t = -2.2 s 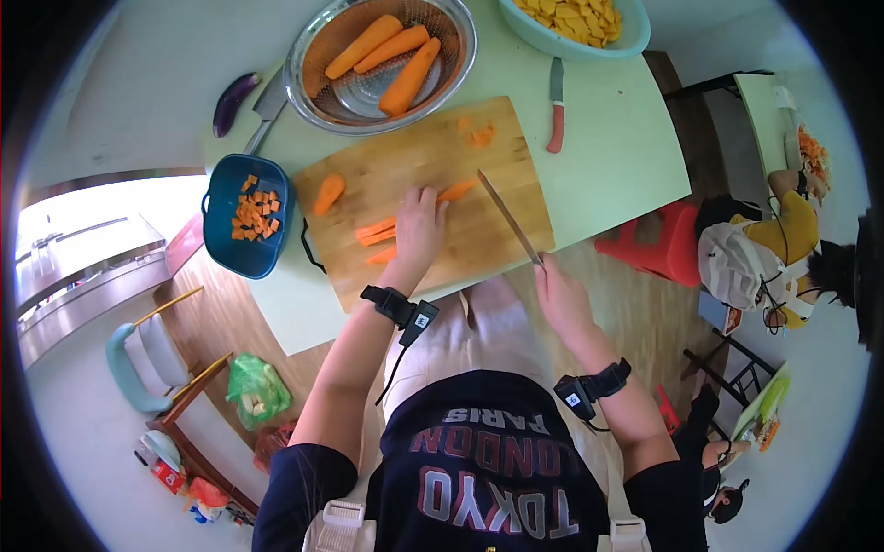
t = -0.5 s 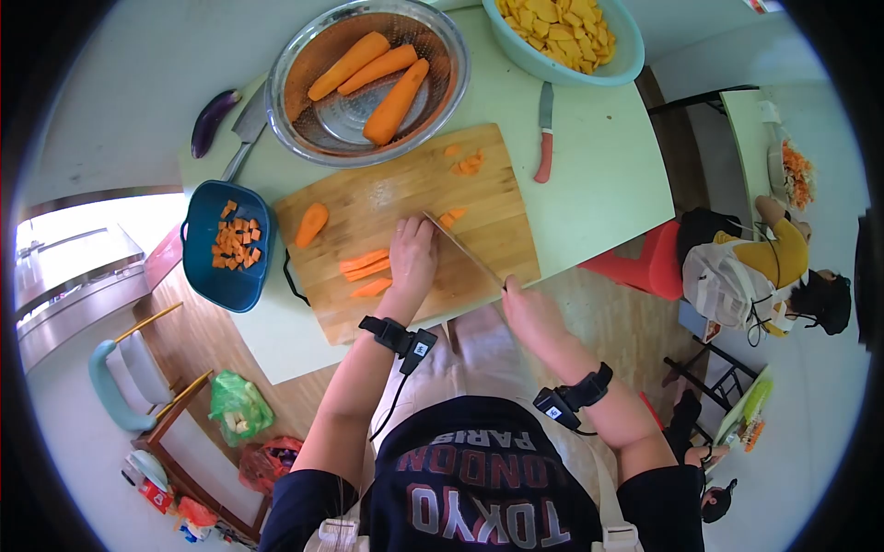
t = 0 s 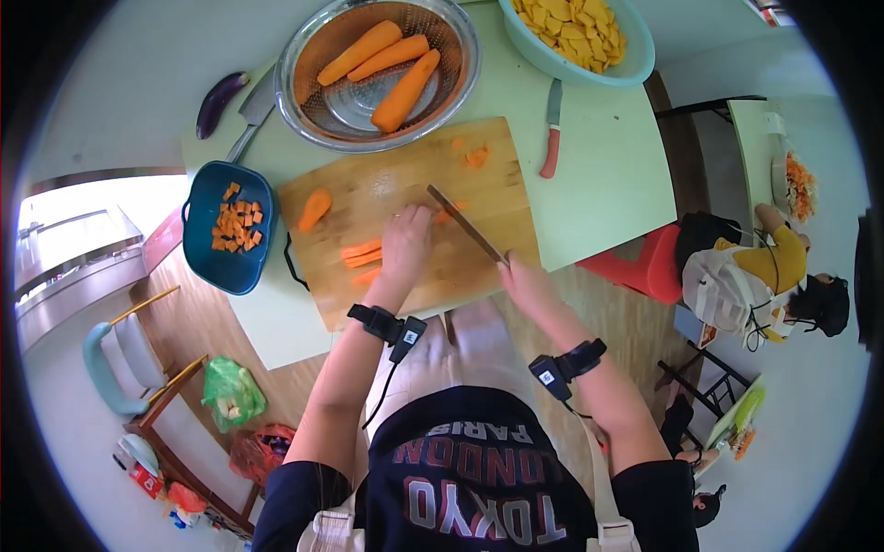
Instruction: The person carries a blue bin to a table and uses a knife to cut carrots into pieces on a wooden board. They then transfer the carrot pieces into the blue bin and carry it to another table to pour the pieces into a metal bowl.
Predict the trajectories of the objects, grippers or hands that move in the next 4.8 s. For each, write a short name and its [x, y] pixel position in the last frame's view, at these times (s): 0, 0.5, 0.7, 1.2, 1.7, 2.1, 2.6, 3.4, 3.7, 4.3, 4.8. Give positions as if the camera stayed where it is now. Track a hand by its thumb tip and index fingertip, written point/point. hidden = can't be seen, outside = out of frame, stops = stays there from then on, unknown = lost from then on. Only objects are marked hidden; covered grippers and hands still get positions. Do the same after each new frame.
steel cleaver: [470, 228] [460, 248] [459, 243] [461, 237] [476, 245] [486, 244] [465, 254] [457, 241] [444, 224] [450, 252] [431, 221]
carrot strips: [360, 248] [360, 248] [360, 248] [379, 240] [373, 240] [428, 220] stops
left hand: [430, 221]/[429, 218] [427, 229]/[430, 221] [425, 229]/[429, 221] [383, 239]/[382, 227] [364, 241]/[365, 230] [420, 222]/[420, 214] [414, 234]/[414, 232] [413, 233]/[414, 232] [412, 236]/[412, 235] [417, 233]/[419, 228] [416, 239]/[420, 234]
right hand: [500, 266]/[509, 268] [492, 292]/[502, 292] [487, 286]/[497, 287] [491, 279]/[500, 282] [507, 284]/[518, 288] [514, 288]/[521, 286] [492, 293]/[500, 284] [485, 286]/[492, 277] [474, 269]/[480, 260] [482, 297]/[486, 286] [460, 264]/[468, 255]

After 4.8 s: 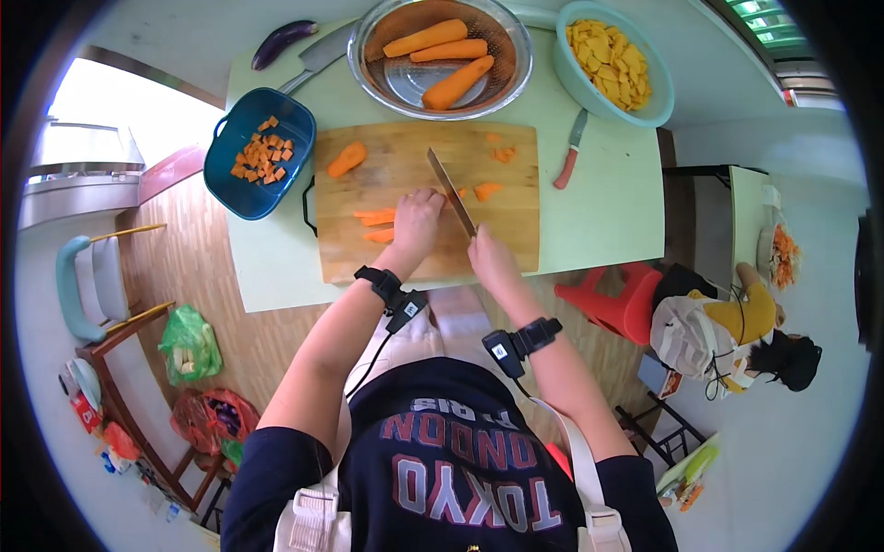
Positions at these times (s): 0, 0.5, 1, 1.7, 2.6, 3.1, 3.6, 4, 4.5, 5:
steel cleaver: [454, 197] [460, 225] [442, 207] [452, 224] [440, 209] [482, 208] [489, 222] [363, 186] [348, 181] [437, 190]
diced carrot pieces: [481, 190] [481, 190] [481, 190] [481, 190] [481, 190] [469, 195] [479, 191] [330, 145] [256, 151] [264, 155]
left hand: [437, 210]/[441, 206] [434, 210]/[435, 209] [432, 209]/[435, 205] [428, 217]/[427, 212] [426, 214]/[427, 213] [438, 207]/[433, 193] [462, 211]/[464, 175] [336, 167]/[326, 141] [252, 179]/[236, 167] [228, 180]/[204, 175]
right hand: [471, 241]/[479, 236] [472, 256]/[481, 252] [463, 249]/[469, 242] [464, 251]/[473, 246] [459, 251]/[465, 247] [496, 249]/[498, 252] [499, 254]/[499, 258] [378, 217]/[385, 223] [363, 206]/[373, 212] [449, 240]/[460, 239]

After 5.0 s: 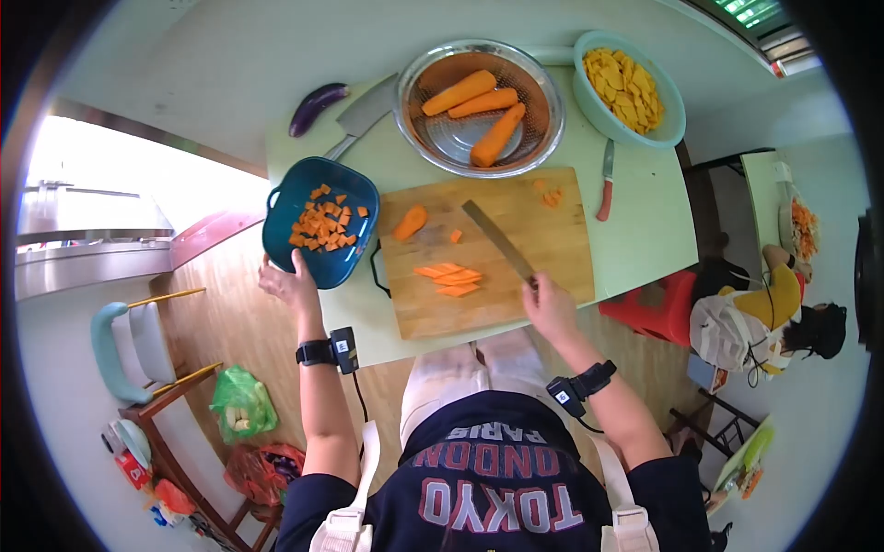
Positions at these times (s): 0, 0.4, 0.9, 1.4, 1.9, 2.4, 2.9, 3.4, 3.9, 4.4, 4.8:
steel cleaver: [501, 243] [525, 242] [527, 249] stops
blue plastic bin: [320, 221] [322, 223] [317, 223] [302, 224] [649, 383] [657, 477] [712, 459] [747, 476] [746, 482] [746, 482] [755, 477]
diced carrot pieces: [325, 224] [324, 221] [323, 223] [306, 225] [650, 387] [655, 476] [709, 468] [748, 476] [732, 483] [727, 476] [727, 476]
left hand: [293, 251]/[267, 249] [456, 238]/[456, 229] [286, 244]/[251, 252] [295, 278]/[299, 273] [633, 400]/[637, 382] [672, 460]/[675, 450] [721, 452]/[719, 445] [753, 470]/[757, 463] [746, 475]/[754, 473] [745, 474]/[755, 472] [752, 470]/[761, 466]
right hand: [521, 288]/[530, 285] [539, 287]/[551, 270] [511, 364]/[505, 348] [629, 497]/[637, 496] [677, 478]/[678, 475] [675, 482]/[678, 480] [710, 463]/[713, 460] [750, 474]/[751, 475] [742, 471]/[744, 472] [739, 472]/[741, 472] [738, 480]/[738, 480]

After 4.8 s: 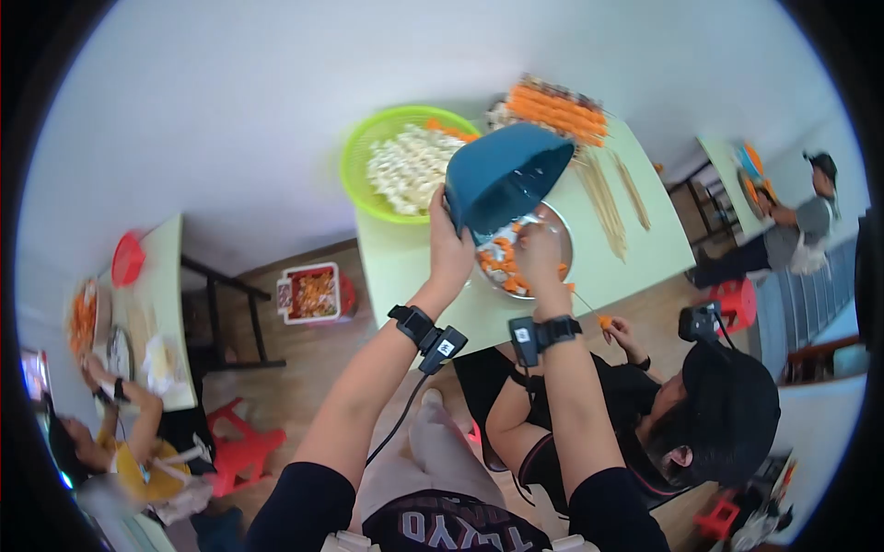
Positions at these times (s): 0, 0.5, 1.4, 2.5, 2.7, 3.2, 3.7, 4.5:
blue plastic bin: [506, 177] [266, 476] outside outside stops
left hand: [455, 225]/[436, 187] [257, 523]/[248, 505] outside outside outside outside stops
right hand: [520, 242]/[523, 236] [274, 470]/[271, 462] outside outside outside outside stops

